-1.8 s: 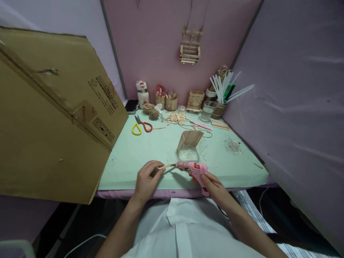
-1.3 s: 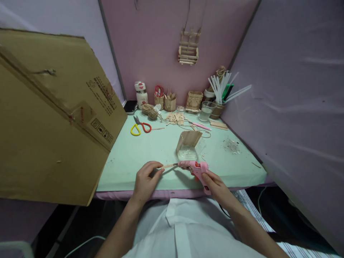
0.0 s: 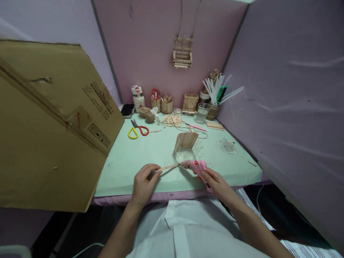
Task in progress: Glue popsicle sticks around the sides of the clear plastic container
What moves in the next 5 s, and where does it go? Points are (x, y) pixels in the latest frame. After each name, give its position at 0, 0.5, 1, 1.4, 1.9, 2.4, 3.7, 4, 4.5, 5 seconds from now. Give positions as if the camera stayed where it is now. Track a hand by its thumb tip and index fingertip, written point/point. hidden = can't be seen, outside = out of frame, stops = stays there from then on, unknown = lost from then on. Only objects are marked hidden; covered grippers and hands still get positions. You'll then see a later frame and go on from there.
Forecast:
pink hot glue gun: (198, 168) (234, 156) (226, 158) (231, 170) stops
wooden popsicle stick: (168, 167) (169, 163) (167, 157) (169, 153) hidden hidden (189, 161) stops
left hand: (160, 170)/(160, 170) (157, 164)/(158, 163) (162, 155)/(162, 153) (167, 151)/(168, 151) (176, 152)/(178, 153) (180, 153)/(180, 154) (182, 161)/(186, 145) (184, 163)/(185, 137) (187, 158)/(193, 131) (188, 159)/(193, 134)
right hand: (199, 169)/(199, 180) (231, 159)/(232, 161) (219, 157)/(226, 146) (187, 153)/(197, 130) (192, 153)/(188, 131) (195, 146)/(198, 139) (195, 153)/(196, 157) (200, 153)/(201, 158) (200, 153)/(201, 157) (197, 152)/(198, 156)

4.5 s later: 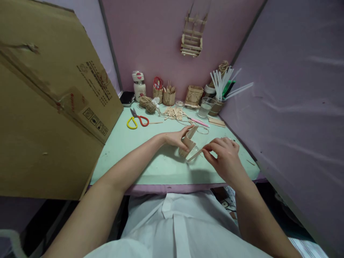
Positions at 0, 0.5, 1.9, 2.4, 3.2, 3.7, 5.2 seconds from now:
left hand: (189, 153)/(196, 125) (189, 153)/(195, 128) (190, 156)/(195, 130) (191, 155)/(195, 130) (190, 155)/(195, 129) (191, 158)/(194, 127) (191, 159)/(194, 129)
right hand: (203, 148)/(204, 152) (201, 147)/(201, 151) (200, 144)/(201, 149) (200, 144)/(201, 148) (200, 149)/(204, 141) (198, 154)/(210, 137) (196, 153)/(199, 142)

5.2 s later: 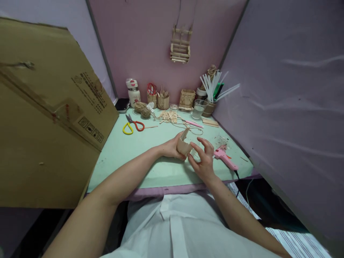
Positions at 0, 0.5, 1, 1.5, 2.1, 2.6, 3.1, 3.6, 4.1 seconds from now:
wooden popsicle stick: hidden hidden hidden hidden hidden hidden hidden (207, 122) (214, 108)
left hand: (186, 160)/(187, 131) (183, 159)/(188, 131) (173, 136)/(172, 128) (170, 125)/(177, 125) (168, 125)/(177, 126) (168, 125)/(172, 127) (171, 128)/(172, 129) (171, 129)/(172, 130) (166, 127)/(165, 125)
right hand: (189, 154)/(191, 143) (187, 154)/(205, 135) (187, 154)/(204, 136) (182, 153)/(199, 136) (183, 153)/(199, 135) (222, 132)/(219, 128) (210, 125)/(212, 122) (208, 126)/(210, 123) (216, 117)/(214, 117)

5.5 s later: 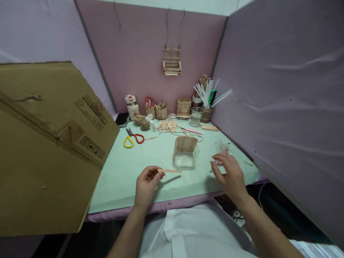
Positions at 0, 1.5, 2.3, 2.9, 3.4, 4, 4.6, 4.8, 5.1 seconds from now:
pink hot glue gun: (221, 158) (192, 182) (188, 181) (190, 180) (192, 178) (192, 177) (193, 177) (194, 176) (203, 172)
wooden popsicle stick: (170, 171) (161, 177) (164, 177) stops
left hand: (162, 171)/(160, 169) (157, 180)/(157, 179) stops
right hand: (212, 163)/(210, 158) (195, 184)/(187, 190) (192, 185)/(187, 194) (193, 183)/(190, 194) (194, 181)/(191, 192) (194, 179)/(193, 189) (194, 178)/(195, 188) (194, 178)/(194, 188) (205, 175)/(203, 183)

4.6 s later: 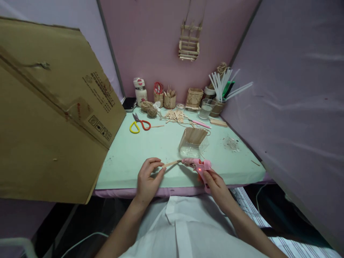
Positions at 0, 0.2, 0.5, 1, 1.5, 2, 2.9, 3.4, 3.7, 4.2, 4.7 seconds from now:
pink hot glue gun: (200, 168) (201, 167) (213, 165) (226, 154) (228, 159) stops
wooden popsicle stick: (171, 163) (171, 163) (172, 164) (170, 154) (180, 157) (180, 156) (194, 154) (192, 153) (191, 152) stops
left hand: (163, 167)/(164, 166) (163, 167)/(164, 166) (163, 166)/(163, 166) (164, 155)/(164, 153) (174, 156)/(175, 154) (180, 157)/(179, 141) (189, 140)/(192, 133) (185, 158)/(190, 132) (185, 157)/(191, 135) stops
right hand: (202, 169)/(200, 179) (202, 169)/(200, 178) (214, 168)/(210, 175) (224, 158)/(228, 154) (191, 160)/(191, 160) (188, 155)/(190, 161) (205, 151)/(206, 157) (201, 146)/(202, 152) (199, 144)/(200, 149) (197, 143)/(199, 148) (197, 141)/(199, 147)

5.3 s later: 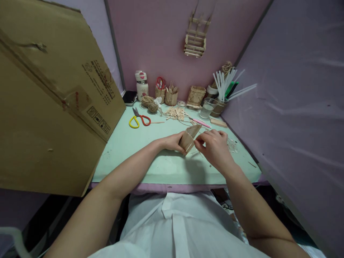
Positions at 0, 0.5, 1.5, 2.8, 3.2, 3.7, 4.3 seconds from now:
right hand: (196, 139)/(199, 145) (195, 139)/(198, 145) (188, 155)/(187, 158) (192, 151)/(191, 155) (192, 152)/(191, 156) (198, 144)/(199, 140) (195, 141)/(196, 145)

